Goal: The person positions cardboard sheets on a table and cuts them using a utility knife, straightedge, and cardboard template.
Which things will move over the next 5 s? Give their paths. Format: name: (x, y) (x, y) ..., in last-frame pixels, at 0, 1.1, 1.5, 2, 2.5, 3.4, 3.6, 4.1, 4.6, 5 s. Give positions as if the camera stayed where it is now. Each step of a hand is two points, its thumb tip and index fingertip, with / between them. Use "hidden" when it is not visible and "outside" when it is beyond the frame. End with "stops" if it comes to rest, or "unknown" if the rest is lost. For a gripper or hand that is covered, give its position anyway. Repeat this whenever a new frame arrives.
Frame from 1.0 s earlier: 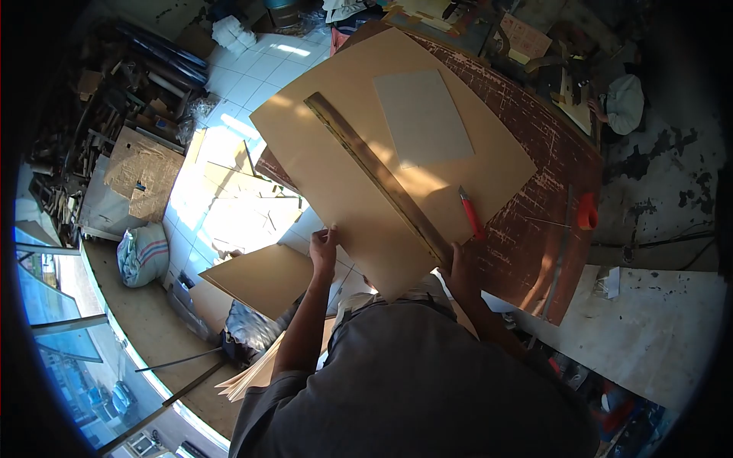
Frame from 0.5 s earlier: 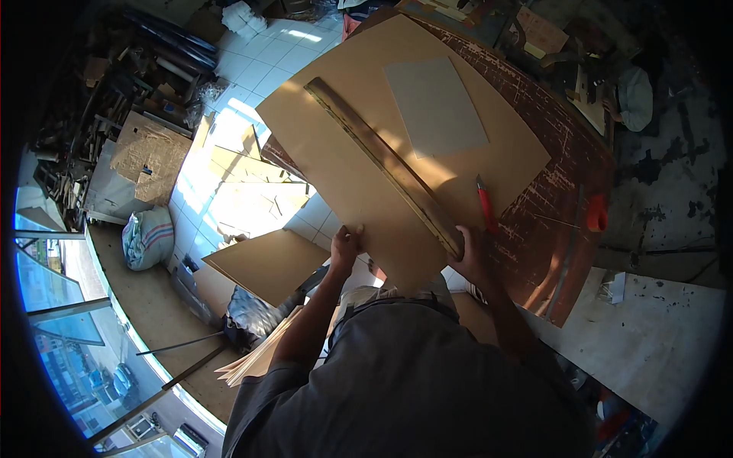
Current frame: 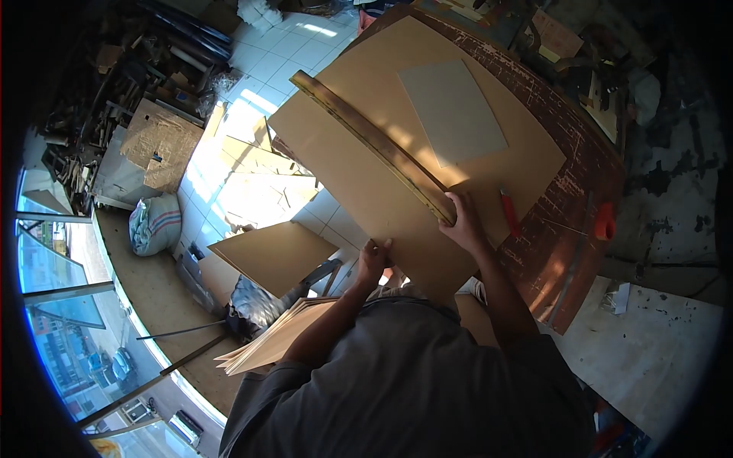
left hand: (389, 240)/(389, 240) (325, 123)/(314, 113) (332, 101)/(312, 93) stops

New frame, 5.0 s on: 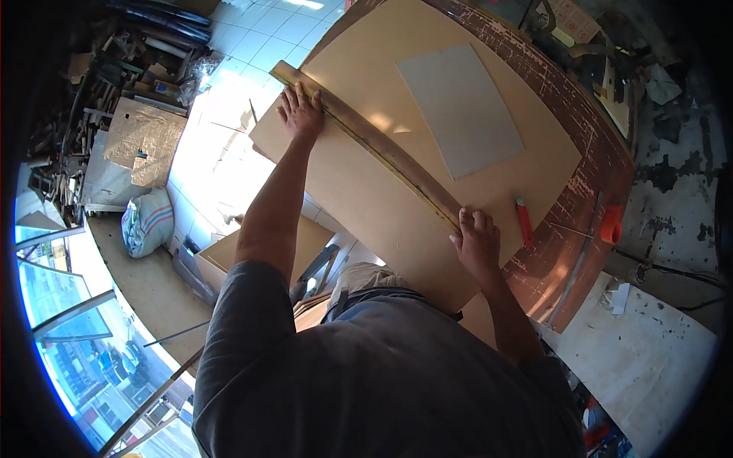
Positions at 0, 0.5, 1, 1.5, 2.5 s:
long brass-colored straightedge: (373, 141) (369, 139) (371, 138) (381, 145) (389, 149)
right hand: (455, 237)/(465, 209) (458, 240)/(464, 209) (459, 238)/(465, 209) (463, 237)/(466, 211) (473, 228)/(476, 209)

